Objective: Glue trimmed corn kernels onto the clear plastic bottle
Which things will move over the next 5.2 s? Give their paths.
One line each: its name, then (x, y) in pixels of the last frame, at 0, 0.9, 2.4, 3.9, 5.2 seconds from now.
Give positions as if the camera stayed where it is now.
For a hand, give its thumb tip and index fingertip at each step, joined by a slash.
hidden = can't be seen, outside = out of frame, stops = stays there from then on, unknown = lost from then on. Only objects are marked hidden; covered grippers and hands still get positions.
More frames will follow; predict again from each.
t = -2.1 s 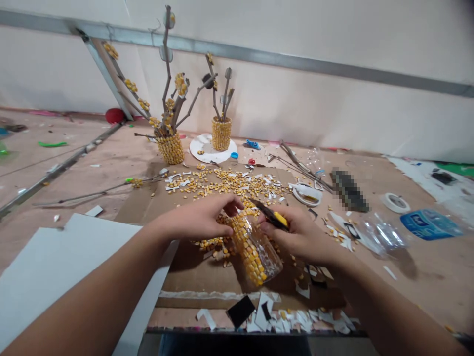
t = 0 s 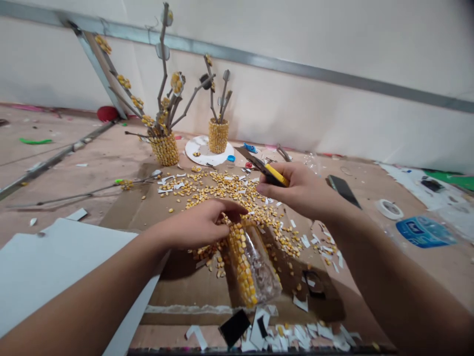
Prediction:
clear plastic bottle partly covered with corn kernels: (253, 263) (245, 269) stops
yellow and black utility knife: (273, 173) (256, 199) (260, 183) (261, 182) (257, 228)
left hand: (228, 230)/(247, 215) (222, 233)/(235, 230) (243, 193)/(235, 196) (236, 199)/(230, 205) (208, 250)/(227, 239)
right hand: (256, 192)/(263, 195) (261, 211)/(264, 212) (246, 188)/(259, 202) (245, 189)/(253, 195) (242, 240)/(258, 250)

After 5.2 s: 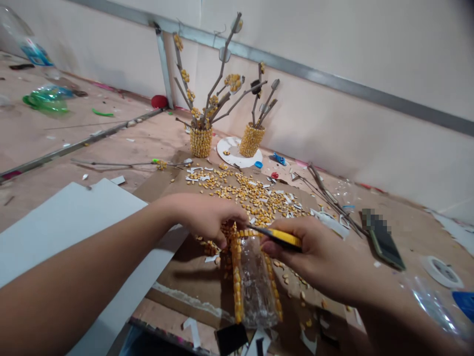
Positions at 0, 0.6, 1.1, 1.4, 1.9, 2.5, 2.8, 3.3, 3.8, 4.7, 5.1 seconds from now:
yellow and black utility knife: (281, 237) (275, 241) (273, 236) (274, 237) (291, 207) (280, 200) (279, 203) (279, 200) (278, 203) (278, 200) (283, 209)
left hand: (222, 245)/(243, 239) (237, 242)/(238, 241) (241, 242)/(243, 243) (241, 244)/(244, 244) (239, 242)/(247, 238) (242, 224)/(249, 222) (240, 210)/(236, 210) (223, 199)/(220, 201) (221, 193)/(221, 196) (226, 197)/(223, 200) (271, 203)/(262, 204)
right hand: (262, 245)/(277, 260) (261, 255)/(275, 268) (264, 258)/(269, 261) (262, 260)/(266, 258) (271, 216)/(284, 225) (277, 210)/(273, 212) (275, 211)/(272, 214) (271, 205)/(275, 213) (269, 205)/(273, 212) (269, 202)/(274, 211) (270, 208)/(265, 204)

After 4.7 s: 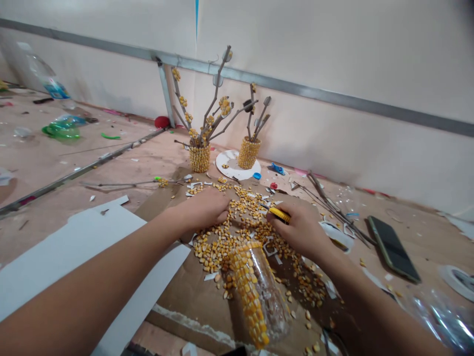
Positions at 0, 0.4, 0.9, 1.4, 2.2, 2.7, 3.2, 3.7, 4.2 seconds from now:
yellow and black utility knife: (277, 213) (279, 224) (275, 234) (277, 220) (279, 219) (276, 223) (290, 217) (291, 239) (276, 257)
left hand: (226, 211)/(223, 214) (266, 218)/(258, 219) (266, 220)/(261, 222) (259, 214)/(252, 214) (256, 205)/(248, 210) (257, 212)/(251, 214) (267, 221)/(257, 224) (252, 249)/(260, 233) (238, 263)/(254, 252)
right hand: (268, 215)/(274, 223) (266, 223)/(261, 220) (265, 227)/(258, 217) (264, 222)/(274, 228) (265, 219)/(277, 229) (263, 221)/(280, 234) (269, 216)/(275, 225) (271, 247)/(276, 255) (272, 278)/(276, 282)

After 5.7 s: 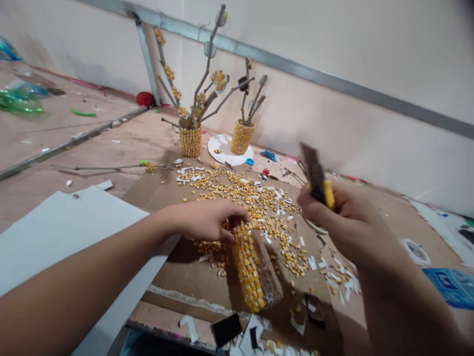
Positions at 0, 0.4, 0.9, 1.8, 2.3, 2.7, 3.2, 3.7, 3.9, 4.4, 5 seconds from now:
clear plastic bottle partly covered with corn kernels: (256, 266) (259, 261) (274, 275) stops
yellow and black utility knife: (321, 186) (343, 217) (301, 229) (309, 229) (318, 241) (295, 265) (290, 241) (284, 242) (284, 243) (284, 243) (285, 256)
left hand: (234, 243)/(246, 233) (226, 228)/(247, 219) (234, 199)/(238, 200) (209, 216)/(208, 219) (272, 229)/(251, 221) (289, 241)/(274, 239) (278, 226)/(259, 226) (282, 227)/(260, 229) (282, 228)/(260, 229) (282, 232)/(262, 232) (279, 241)/(261, 243)
right hand: (293, 198)/(303, 213) (327, 207)/(333, 224) (301, 230)/(300, 236) (301, 229)/(300, 234) (301, 241)/(303, 237) (280, 248)/(274, 236) (282, 246)/(287, 250) (274, 243)/(283, 253) (274, 243)/(284, 254) (274, 243)/(280, 255) (279, 265)/(279, 261)

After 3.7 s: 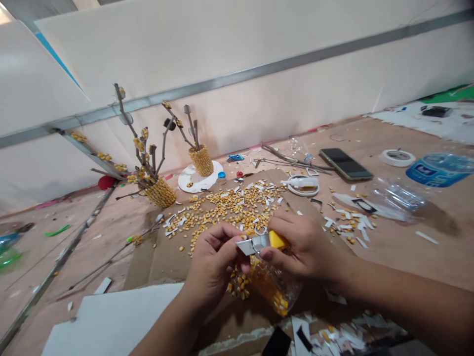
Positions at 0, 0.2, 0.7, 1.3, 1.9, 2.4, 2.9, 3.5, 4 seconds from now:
clear plastic bottle partly covered with corn kernels: (274, 283) (274, 283) (274, 283) (274, 283) (274, 283) (274, 283) (274, 283) (271, 272) (271, 274)
yellow and black utility knife: (271, 240) (271, 241) (271, 241) (274, 255) (290, 249) (300, 200) (287, 262) (286, 251) (284, 247)
left hand: (249, 237)/(243, 244) (250, 237)/(243, 244) (252, 240)/(246, 245) (253, 250)/(248, 258) (263, 250)/(254, 257) (262, 246)/(255, 251) (261, 246)/(265, 251) (246, 259)/(248, 230) (242, 252)/(244, 227)
right hand: (258, 250)/(279, 248) (258, 250)/(280, 249) (258, 250)/(278, 251) (263, 273)/(278, 260) (264, 254)/(258, 248) (276, 206)/(283, 219) (275, 255)/(255, 249) (286, 263)/(289, 271) (280, 263)/(287, 268)

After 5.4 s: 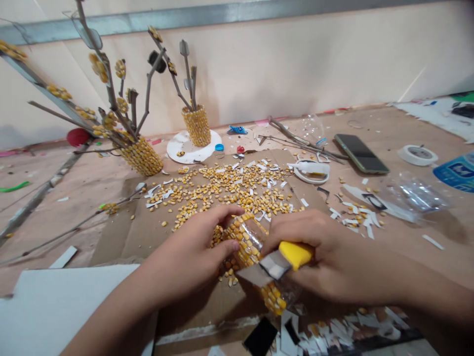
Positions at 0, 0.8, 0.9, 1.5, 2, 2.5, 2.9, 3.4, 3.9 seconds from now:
yellow and black utility knife: (287, 258) (288, 238) (288, 238) (278, 197) (276, 194) (275, 194) (276, 195) (284, 212) (295, 281)
left hand: (239, 240)/(244, 212) (238, 241)/(246, 212) (238, 241)/(246, 212) (232, 223)/(237, 209) (192, 208)/(196, 211) (192, 218)/(198, 221) (196, 221)/(204, 227) (216, 206)/(218, 215) (263, 242)/(260, 247)
right hand: (288, 263)/(278, 271) (273, 253)/(268, 243) (270, 253)/(267, 243) (274, 201)/(279, 208) (272, 198)/(279, 205) (271, 198)/(278, 206) (272, 198)/(279, 206) (277, 217)/(268, 212) (279, 249)/(258, 251)

